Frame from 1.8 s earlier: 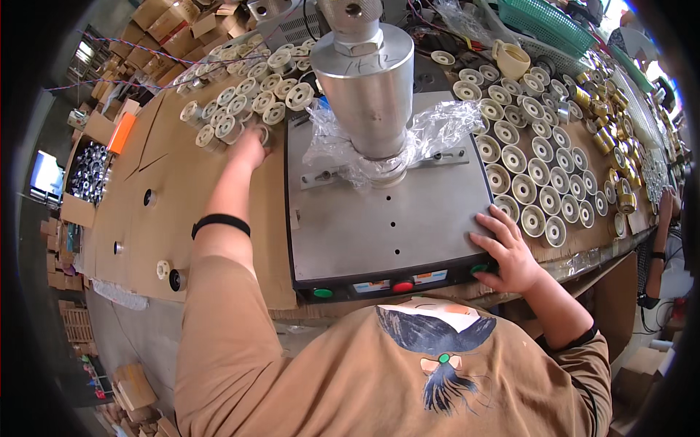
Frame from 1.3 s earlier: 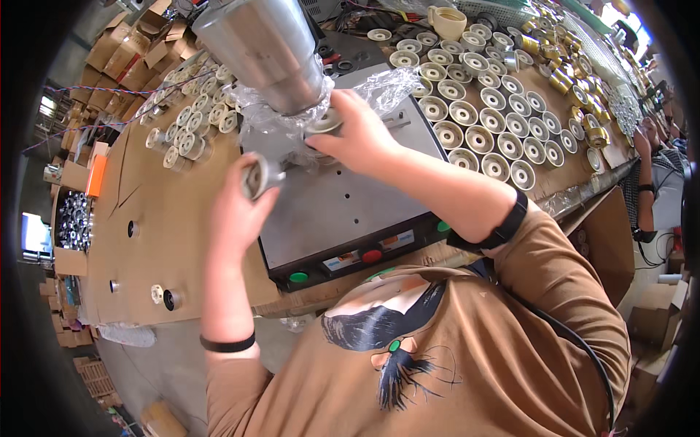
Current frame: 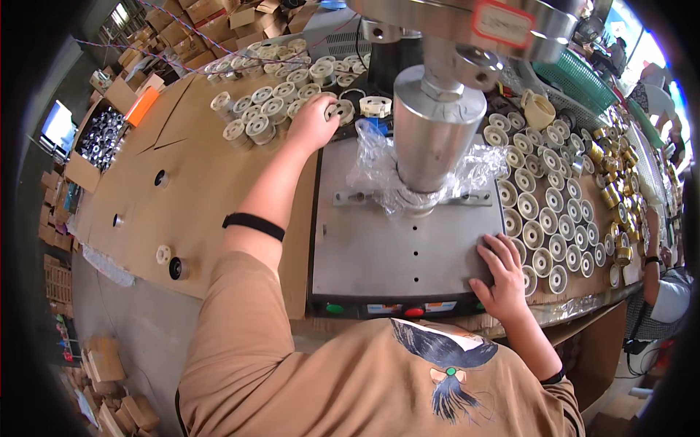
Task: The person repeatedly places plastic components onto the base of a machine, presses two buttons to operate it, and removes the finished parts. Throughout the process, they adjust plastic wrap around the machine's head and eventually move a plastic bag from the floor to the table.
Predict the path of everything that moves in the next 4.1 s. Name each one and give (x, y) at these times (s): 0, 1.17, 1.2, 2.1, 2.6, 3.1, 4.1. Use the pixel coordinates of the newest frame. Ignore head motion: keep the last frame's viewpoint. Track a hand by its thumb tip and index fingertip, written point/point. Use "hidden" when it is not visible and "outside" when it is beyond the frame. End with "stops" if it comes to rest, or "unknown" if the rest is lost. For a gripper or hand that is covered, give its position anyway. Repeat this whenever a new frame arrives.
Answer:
cream and silver round component: (418, 200) (418, 200) (418, 200) (418, 200) (418, 200) (418, 200) (450, 186)
cream and silver round component: hidden hidden hidden hidden hidden (260, 233) (245, 253)
cream and silver round component: (311, 122) (311, 122) (311, 122) (306, 126) (290, 139) (286, 234) (281, 239)
cream and silver round component: hidden (323, 102) (325, 101) (321, 106) (310, 119) (289, 201) (287, 221)
cream and silver round component: hidden (310, 89) (311, 88) (309, 94) (305, 104) (262, 201) (264, 233)
left hand: (337, 114)/(334, 102) (304, 119)/(316, 108) (305, 118)/(316, 108) (306, 117)/(311, 114) (293, 127)/(300, 123) (268, 231)/(276, 231) (261, 256)/(242, 258)
right hand: (474, 281)/(484, 249) (473, 288)/(486, 256) (473, 288)/(486, 256) (471, 289)/(484, 255) (472, 287)/(484, 253) (474, 285)/(485, 251) (426, 200)/(449, 166)

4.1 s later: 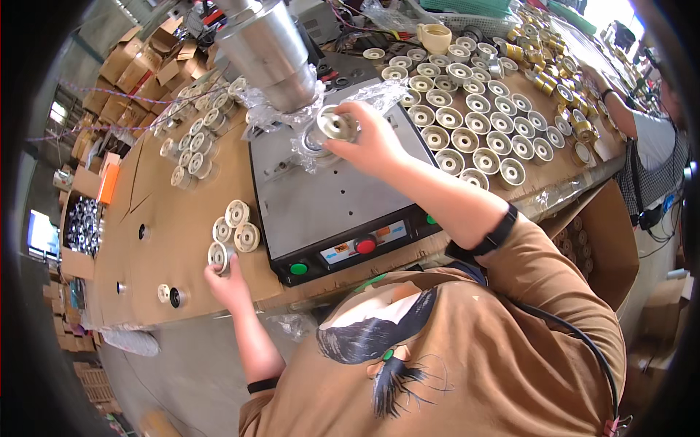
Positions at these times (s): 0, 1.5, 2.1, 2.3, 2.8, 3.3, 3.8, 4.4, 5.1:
cream and silver round component: (336, 123) (476, 116) stops
cream and silver round component: (219, 258) (327, 142) (444, 140) (464, 140) (473, 118) stops
cream and silver round component: (246, 237) (249, 254) (319, 125) (312, 131) (312, 131) (323, 132) (448, 156) (475, 151) (475, 151)
cream and silver round component: (236, 213) (236, 213) (236, 213) (236, 213) (238, 215) (249, 219) (320, 135) (327, 137) (329, 131)
cream and silver round component: (222, 229) (222, 229) (222, 229) (222, 229) (222, 229) (222, 229) (222, 229) (222, 229) (273, 188)
left hand: (234, 257)/(220, 265) (259, 269)/(248, 247) (332, 148)/(319, 117) (322, 177)/(301, 136) (249, 225)/(229, 199) (264, 226)/(229, 199) (332, 149)/(318, 114) (289, 250)/(263, 212) (280, 200)/(255, 171)
right hand: (329, 146)/(338, 111) (343, 159)/(343, 110) (448, 146)/(451, 127) (466, 167)/(464, 144) (439, 219)/(423, 184) (322, 152)/(331, 95) (445, 173)/(448, 146) (445, 217)/(427, 185) (321, 149)/(336, 86)

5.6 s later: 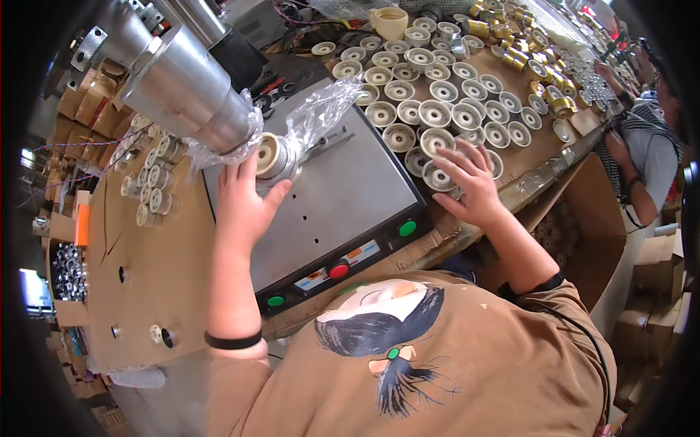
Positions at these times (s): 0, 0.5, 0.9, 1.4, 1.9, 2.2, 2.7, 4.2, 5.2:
cream and silver round component: (440, 175) (454, 181) (454, 181) (454, 181) hidden hidden hidden hidden hidden
crumpled clear plastic wrap: (213, 153) (213, 153) (213, 153) (213, 153) (239, 141) (219, 147) (188, 145) (291, 333) (276, 369)
left hand: (279, 183)/(255, 138) (290, 307)/(249, 259) (281, 311)/(238, 262) (237, 270)/(226, 246) (186, 130)/(192, 115) (188, 125)/(187, 109) (166, 139)/(162, 124) (333, 307)/(302, 279) (276, 368)/(276, 366)
right hand: (442, 193)/(440, 161) (405, 239)/(383, 204) (393, 243)/(379, 209) (393, 239)/(382, 207) (255, 95)/(261, 93) (253, 90)/(252, 93) (260, 82)/(260, 87) (303, 256)/(285, 253) (285, 255)/(254, 245)

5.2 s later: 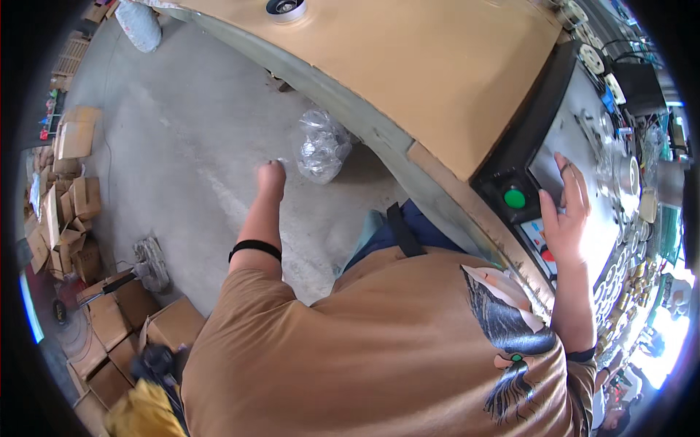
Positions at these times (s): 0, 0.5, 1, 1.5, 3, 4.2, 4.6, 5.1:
long clear plastic film strip: hidden hidden hidden hidden hidden (676, 193) (664, 169) (662, 158)
left hand: (276, 161)/(275, 159) (369, 145)/(369, 136) (364, 145)/(366, 136) (316, 155)/(302, 147) (346, 148)/(341, 148) (415, 155)/(409, 126) (413, 177)/(411, 136) (409, 174)/(415, 138)
right hand: (550, 193)/(559, 159) (561, 214)/(577, 184) (572, 223)/(584, 192) (576, 218)/(593, 195) (561, 215)/(576, 185) (633, 238)/(647, 233) (646, 180)/(649, 179) (645, 181)/(646, 178)

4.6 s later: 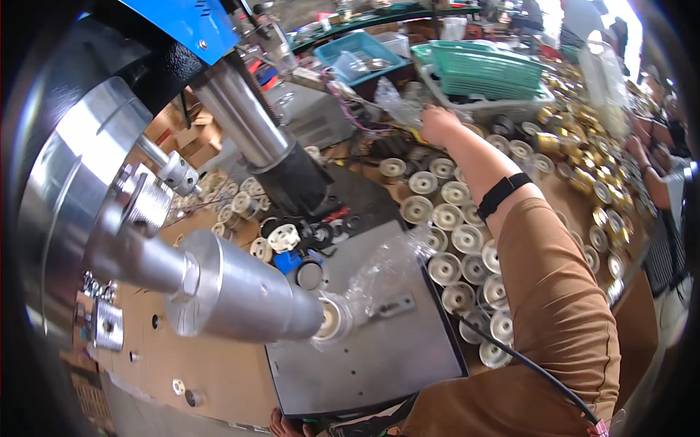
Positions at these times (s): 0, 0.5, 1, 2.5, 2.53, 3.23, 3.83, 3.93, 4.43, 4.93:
long clear plastic film strip: (400, 105) (396, 95) (490, 47) (678, 253) hidden outside outside outside outside outside
left hand: (309, 423)/(282, 411) (307, 423)/(284, 411) (308, 417)/(284, 407) (295, 420)/(277, 407) (295, 422)/(277, 409) outside outside outside (263, 411)/(275, 402) (167, 382)/(171, 378)
right hand: (423, 132)/(425, 120) (432, 123)/(431, 116) (456, 57)/(452, 50) unknown

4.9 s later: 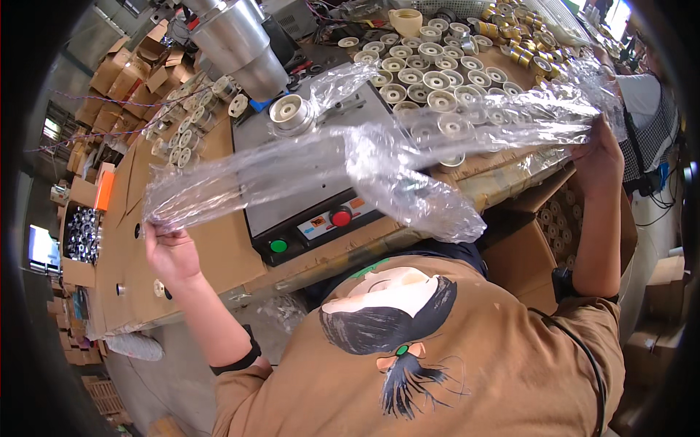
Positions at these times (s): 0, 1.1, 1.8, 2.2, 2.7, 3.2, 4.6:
long clear plastic film strip: (377, 158) (395, 215) (417, 218) (410, 237) (420, 232) (409, 205) (450, 144)
left hand: (144, 225)/(148, 214) (256, 224)/(244, 187) (397, 228)/(401, 211) (376, 219)/(368, 219) (329, 205)/(325, 212) (216, 254)/(200, 256) (181, 304)/(179, 297)
right hand: (603, 124)/(586, 107) (602, 168)/(589, 155) (413, 199)/(408, 214) (435, 248)/(440, 236) (492, 231)/(487, 208) (616, 155)/(604, 146) (561, 62)/(554, 69)

